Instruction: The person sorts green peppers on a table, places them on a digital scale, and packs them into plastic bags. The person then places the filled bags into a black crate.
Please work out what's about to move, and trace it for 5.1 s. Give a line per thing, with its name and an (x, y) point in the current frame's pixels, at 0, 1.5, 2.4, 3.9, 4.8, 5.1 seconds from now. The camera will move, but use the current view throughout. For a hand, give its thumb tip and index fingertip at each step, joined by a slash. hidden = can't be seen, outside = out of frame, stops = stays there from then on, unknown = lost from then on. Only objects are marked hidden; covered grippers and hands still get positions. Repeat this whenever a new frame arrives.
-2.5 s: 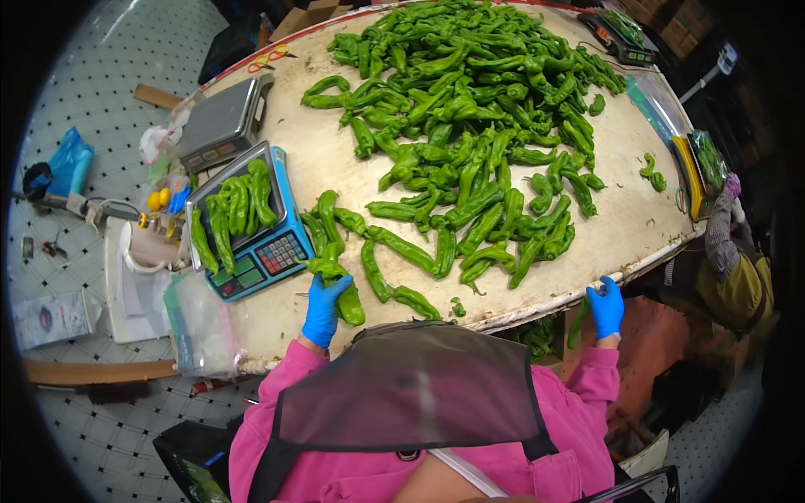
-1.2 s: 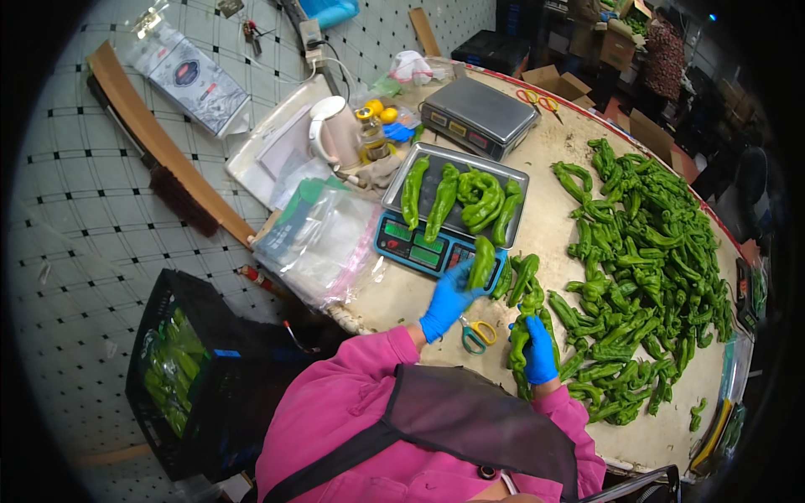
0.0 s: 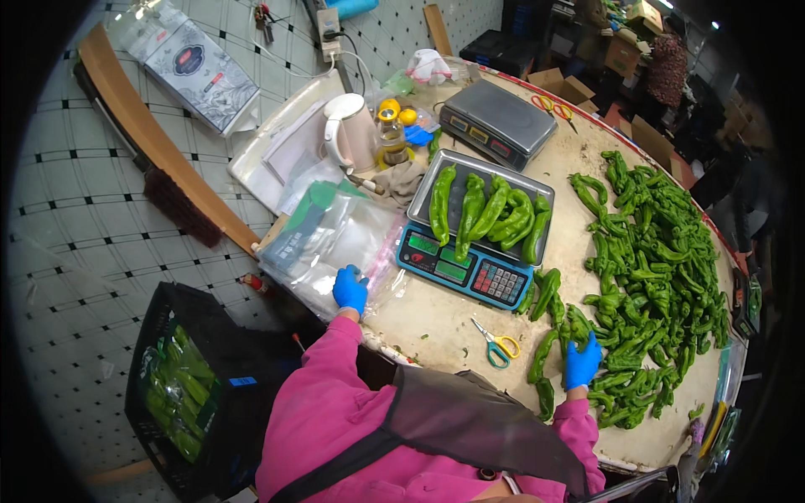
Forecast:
slender green pepper: (491, 210) (464, 307) (502, 322) (568, 355) stops
green pepper with stem: hidden (571, 295) (483, 216) stops
left hand: (367, 280)/(358, 273) (456, 345)/(456, 334) (492, 357)/(488, 337) (487, 348)/(485, 340) (359, 262)/(352, 261) (352, 261)/(351, 260)
right hand: (570, 344)/(591, 332) (577, 297)/(563, 285) (521, 323)/(532, 309) (573, 388)/(580, 378) (505, 370)/(509, 360) (502, 359)/(505, 349)

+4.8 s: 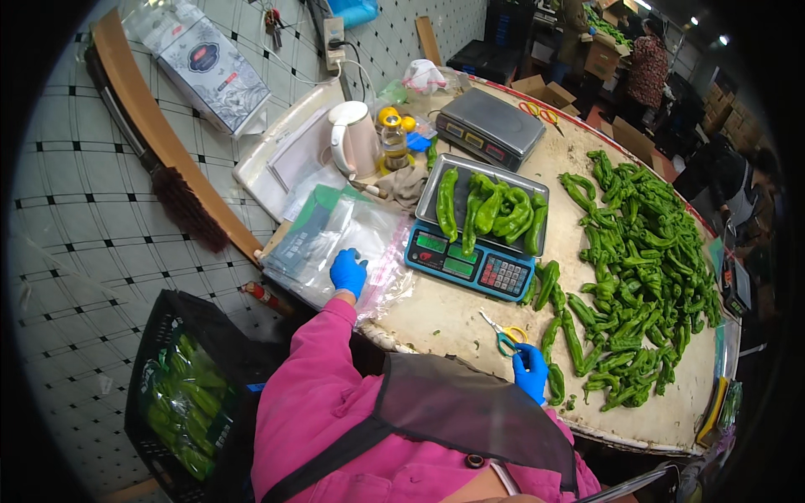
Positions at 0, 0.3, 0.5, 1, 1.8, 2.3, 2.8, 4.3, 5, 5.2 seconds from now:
clear plastic bag with green label: (342, 239) (338, 244) (352, 240) (378, 265) (399, 306) (427, 318) (408, 311) (423, 318) stops
bunch of curled green peppers: (521, 216) (521, 216) (521, 216) (521, 216) (521, 216) (521, 216) (512, 204) (521, 199) (517, 177) (546, 204)
left hand: (363, 264)/(357, 264) (356, 265)/(354, 264) (338, 247)/(336, 246) (400, 319)/(406, 288) (428, 331)/(437, 310) (413, 337)/(422, 306) (421, 345)/(428, 335) (424, 352)/(432, 341) stops
right hand: (517, 357)/(519, 347) (513, 347)/(515, 338) (505, 343)/(507, 332) (414, 308)/(412, 305) (461, 344)/(457, 331) (478, 302)/(483, 294) (505, 208)/(528, 189) (505, 201)/(539, 177) (512, 194)/(527, 187) (549, 207)/(539, 203)

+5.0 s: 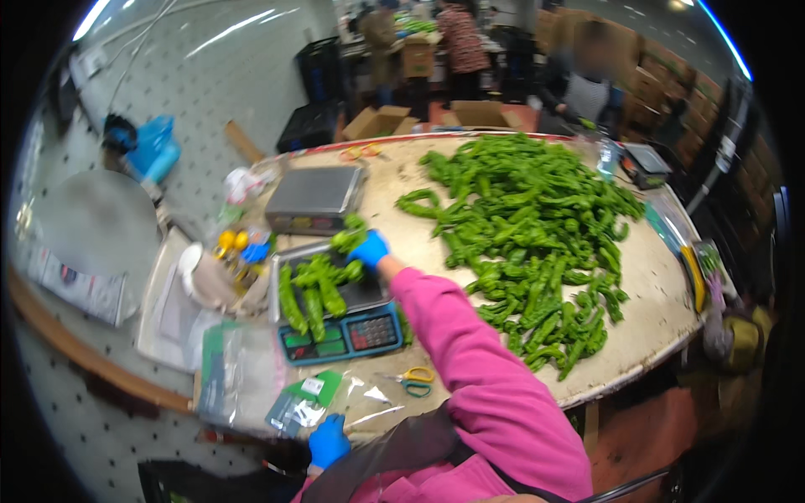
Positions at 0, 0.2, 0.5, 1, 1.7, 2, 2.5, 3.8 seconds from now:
clear plastic bag with green label: (330, 402) (326, 404) (319, 407) (317, 403) (300, 393) (305, 396) (306, 410) (317, 401)
bunch of curled green peppers: (351, 235) (383, 246) (422, 288) (402, 361) (349, 393) (342, 403) (348, 400) (326, 407)
left hand: (347, 431)/(345, 416) (347, 431)/(343, 417) (341, 430)/(341, 414) (330, 422)/(328, 404) (357, 433)/(354, 395) (347, 430)/(347, 400) (354, 434)/(346, 392) (361, 428)/(362, 387)
right hand: (352, 254)/(366, 237) (385, 248)/(377, 248) (427, 288)/(411, 287) (405, 375)/(391, 346) (363, 408)/(354, 391) (352, 413)/(340, 398) (351, 411)/(337, 381) (321, 296)/(319, 253)

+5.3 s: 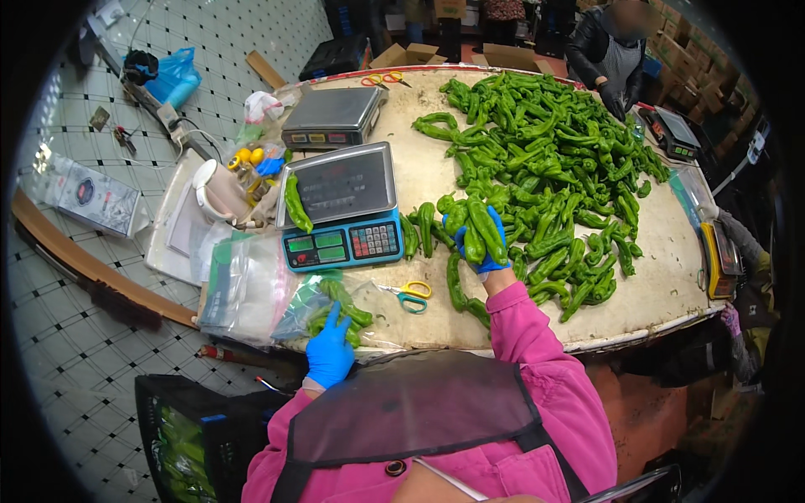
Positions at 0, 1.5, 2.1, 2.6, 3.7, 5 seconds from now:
clear plastic bag with green label: (337, 314) (305, 322) (301, 318) (313, 315) (319, 310) (375, 309)
bunch of long green peppers: (475, 229) (319, 314) (304, 319) hidden hidden hidden
long green pepper: (296, 204) (296, 204) (296, 204) (309, 197) (417, 325) hidden
left hand: (344, 343)/(351, 322) (350, 340)/(340, 297) (332, 339)/(315, 298) (342, 335)/(331, 302) (344, 334)/(344, 298) (348, 362)/(337, 338)
right hand: (489, 210)/(468, 203) (337, 312)/(323, 276) (341, 326)/(351, 317) (315, 215)/(319, 196) (451, 337)/(433, 313) (369, 344)/(387, 301)

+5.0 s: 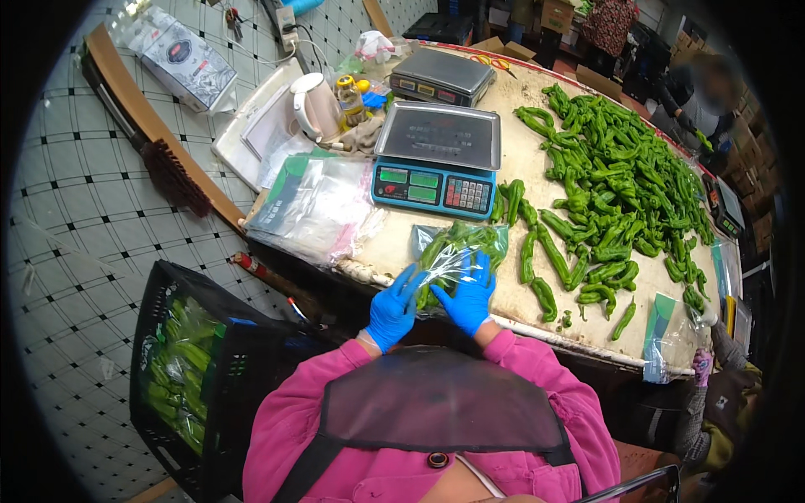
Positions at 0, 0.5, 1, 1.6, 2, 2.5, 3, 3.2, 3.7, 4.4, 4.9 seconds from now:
clear plastic bag with green label: (458, 255) (458, 269) (455, 273) (458, 277) (455, 275) (457, 275) (450, 246) (447, 242) (437, 271) (434, 261) (425, 260)
left hand: (416, 300)/(420, 269) (411, 311)/(417, 315) (415, 317)/(419, 332) (417, 324)/(420, 343) (407, 325)/(414, 340) (414, 333)/(428, 305) (400, 204)/(410, 186) (404, 190)/(415, 179) (388, 266)/(388, 258) (394, 281)/(387, 275) (411, 286)/(412, 277)
right hand: (435, 291)/(468, 253) (464, 312)/(487, 280) (448, 335)/(450, 324) (414, 342)/(420, 337) (526, 415)/(529, 414) (515, 334)/(494, 316) (543, 217)/(528, 206) (540, 199)/(519, 196) (496, 260)/(485, 263) (410, 290)/(443, 245) (427, 280)/(471, 252)

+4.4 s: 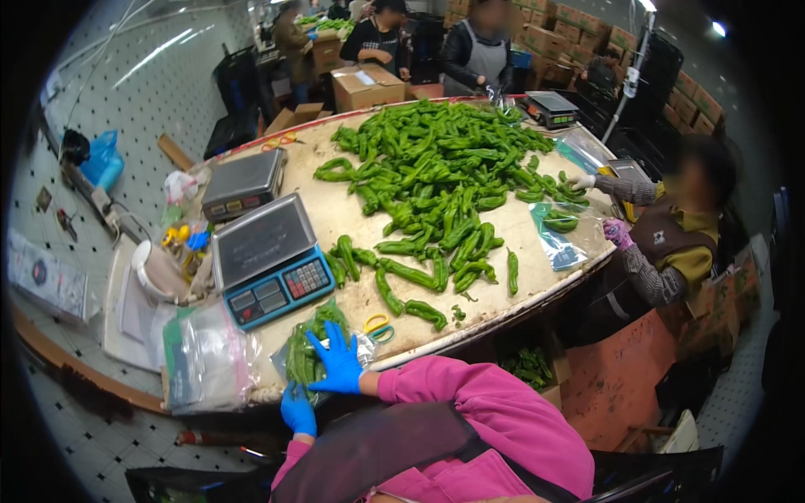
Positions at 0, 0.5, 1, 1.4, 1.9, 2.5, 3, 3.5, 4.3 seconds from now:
clear plastic bag with green label: (318, 348) (311, 352) (353, 311) (326, 333) (292, 355) outside outside outside outside
left hand: (301, 385)/(294, 383) (314, 381)/(311, 372) (366, 353)/(341, 319) (287, 355)/(302, 336) (270, 401)/(277, 384) outside unknown
right hand: (313, 384)/(312, 333) (323, 368)/(341, 321) (356, 298)/(332, 308) (336, 298)/(319, 306) (324, 338)/(317, 343) (286, 405)/(291, 419) (289, 434)/(295, 443) (267, 444)/(272, 451) (161, 445)/(165, 446)

